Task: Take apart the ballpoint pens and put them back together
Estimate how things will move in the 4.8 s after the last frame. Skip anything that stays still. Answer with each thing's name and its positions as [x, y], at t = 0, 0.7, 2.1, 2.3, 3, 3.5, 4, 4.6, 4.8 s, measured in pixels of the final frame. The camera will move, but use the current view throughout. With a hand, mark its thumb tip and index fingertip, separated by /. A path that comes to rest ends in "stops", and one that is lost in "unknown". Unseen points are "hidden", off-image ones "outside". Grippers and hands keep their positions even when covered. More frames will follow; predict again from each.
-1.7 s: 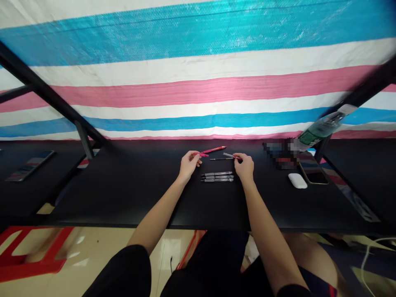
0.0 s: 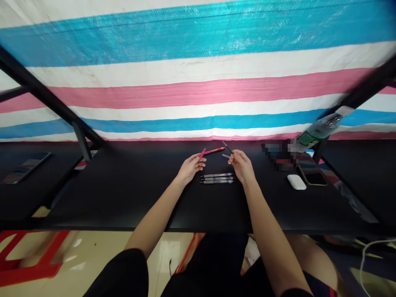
pink pen grip section: [202, 154] [204, 156] [206, 158] [206, 158] [210, 160] [207, 156] stops
thin ink refill: [229, 148] [228, 149] [220, 155] [218, 155] [218, 157] [214, 151] stops
left hand: [202, 156]/[202, 155] [205, 159]/[203, 157] [205, 158]/[205, 158] [205, 159]/[205, 158] [208, 158]/[206, 164] [206, 157]/[203, 159] [203, 156]/[201, 159] stops
right hand: [234, 154]/[233, 152] [236, 153]/[234, 150] [235, 153]/[229, 154] [234, 153]/[228, 155] [227, 159]/[222, 153] [235, 157]/[234, 153] [232, 159]/[231, 160] [230, 154]/[227, 155] [229, 154]/[227, 155]

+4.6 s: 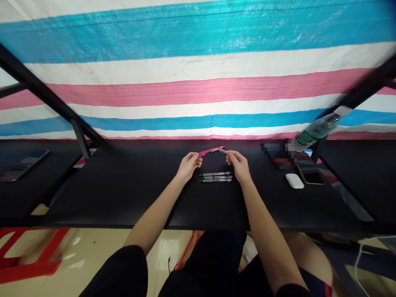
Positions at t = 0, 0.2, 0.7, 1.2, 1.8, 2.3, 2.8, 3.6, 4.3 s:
left hand: [200, 152]/[198, 157] [201, 153]/[199, 157] [204, 154]/[202, 161] [202, 153]/[202, 155] [203, 153]/[202, 161] [206, 156]/[203, 158] [204, 155]/[203, 158] [207, 156]/[205, 161] [205, 154]/[205, 163]

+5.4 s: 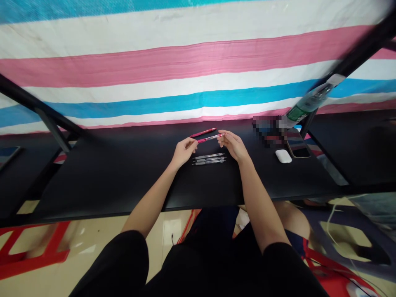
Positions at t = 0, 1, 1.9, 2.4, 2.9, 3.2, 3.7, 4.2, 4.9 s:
pink pen grip section: [201, 141] [215, 145] [220, 142] [208, 147] [204, 147] [202, 150] [200, 155] [204, 156] [199, 142]
clear barrel of pink pen: [213, 137] [228, 137] [231, 139] [219, 144] [215, 144] [212, 148] [212, 154] [214, 154] [209, 140]
clear pen with black grip: [209, 156] [209, 156] [209, 156] [209, 156] [209, 156] [209, 156] [209, 156] [211, 155] [204, 143]
clear pen with black grip: [209, 159] [209, 159] [209, 159] [209, 159] [209, 159] [209, 159] [209, 159] [211, 158] [203, 147]
black pen grip section: [199, 163] [199, 163] [199, 163] [199, 163] [199, 163] [199, 163] [199, 163] [202, 162] [196, 149]
clear barrel of black pen: [215, 161] [215, 161] [215, 161] [215, 161] [215, 161] [215, 161] [215, 161] [216, 161] [208, 149]
left hand: [199, 142]/[197, 146] [197, 142]/[198, 143] [197, 145]/[199, 147] [208, 153]/[210, 145] [200, 149]/[204, 148] [197, 152]/[200, 153] [194, 146]/[197, 146] [207, 166]/[210, 155] [194, 151]/[197, 145]
right hand: [225, 134]/[219, 132] [233, 128]/[232, 131] [247, 126]/[245, 142] [229, 130]/[232, 144] [221, 132]/[219, 141] [216, 139]/[216, 145] [216, 140]/[214, 146] [215, 141]/[214, 147] [211, 144]/[210, 142]

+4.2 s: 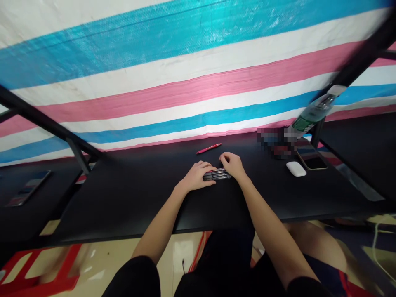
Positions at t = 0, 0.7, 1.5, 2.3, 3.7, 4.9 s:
pink pen grip section: [211, 172] [205, 158] [205, 154] stops
clear barrel of pink pen: [221, 169] [215, 156] [214, 152] stops
clear pen with black grip: [217, 172] [210, 160] [209, 156] stops
clear pen with black grip: [218, 175] [210, 163] [209, 159] stops
black pen grip section: [209, 179] [203, 165] stops
clear barrel of black pen: [223, 177] [214, 166] [213, 159] [212, 161] [215, 159] [215, 158]
left hand: [215, 183]/[218, 171] [201, 167]/[204, 161] [198, 164]/[200, 162] [200, 165]/[202, 162] [201, 156]/[202, 170] [207, 162]/[207, 166]
right hand: [222, 156]/[221, 162] [218, 159]/[216, 157] [219, 161]/[215, 156] [217, 161]/[214, 160] [221, 154]/[219, 155] [220, 156]/[217, 155]

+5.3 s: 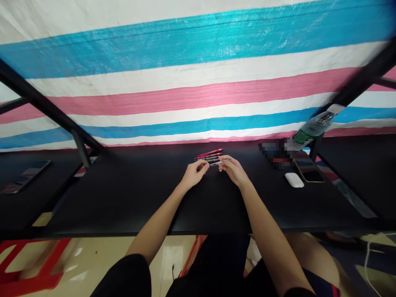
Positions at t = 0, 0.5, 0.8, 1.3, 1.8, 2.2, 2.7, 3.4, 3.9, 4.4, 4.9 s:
black pen grip section: [205, 167] [204, 167] [203, 167] [201, 166] [200, 167] [199, 167] [198, 165] [207, 176] [203, 168] [200, 159] [198, 159]
clear barrel of black pen: [218, 163] [218, 162] [219, 162] [228, 158] [226, 159] [226, 159] [226, 159] [228, 158] [228, 156] [230, 152] [234, 153]
thin ink refill: hidden hidden [211, 164] [212, 166] [212, 167] [209, 167] [220, 179] stops
left hand: [209, 166]/[209, 168] [208, 166]/[209, 170] [206, 164]/[207, 172] [205, 166]/[205, 167] [205, 166]/[206, 166] [203, 165]/[204, 166] [202, 164]/[203, 166] [215, 178]/[216, 181] [209, 164]/[208, 172] [200, 161]/[203, 155] [198, 163]/[201, 156]
right hand: [222, 160]/[219, 160] [223, 160]/[219, 160] [225, 158]/[222, 158] [234, 154]/[232, 154] [231, 155]/[230, 156] [230, 154]/[229, 156] [231, 155]/[229, 156] [232, 154]/[230, 155] [234, 153]/[232, 155] [235, 153]/[234, 153] [235, 153]/[231, 151]

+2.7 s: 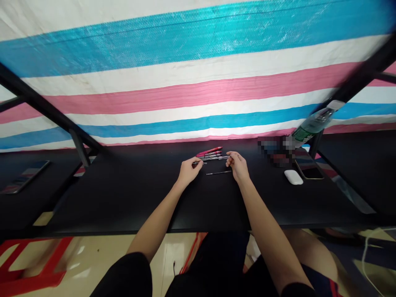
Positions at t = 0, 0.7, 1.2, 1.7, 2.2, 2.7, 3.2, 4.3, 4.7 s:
black pen grip section: [197, 163] [206, 174] [203, 166] [200, 157] stops
clear barrel of black pen: [225, 157] [227, 156] [227, 154] [229, 150] [232, 151] [227, 151] [228, 152] [223, 158] [223, 158]
left hand: [202, 162]/[203, 164] [214, 176]/[215, 179] [208, 162]/[207, 170] [200, 159]/[202, 153] [197, 162]/[200, 154] [200, 162]/[197, 154] [197, 162]/[200, 155] [199, 161]/[202, 158] [198, 159]/[202, 158]
right hand: [230, 153]/[228, 154] [231, 152]/[229, 153] [233, 151]/[231, 153] [234, 151]/[233, 151] [234, 151]/[230, 149] [229, 153]/[228, 151] [229, 153]/[228, 151] [217, 169]/[216, 171] [214, 176]/[215, 177]

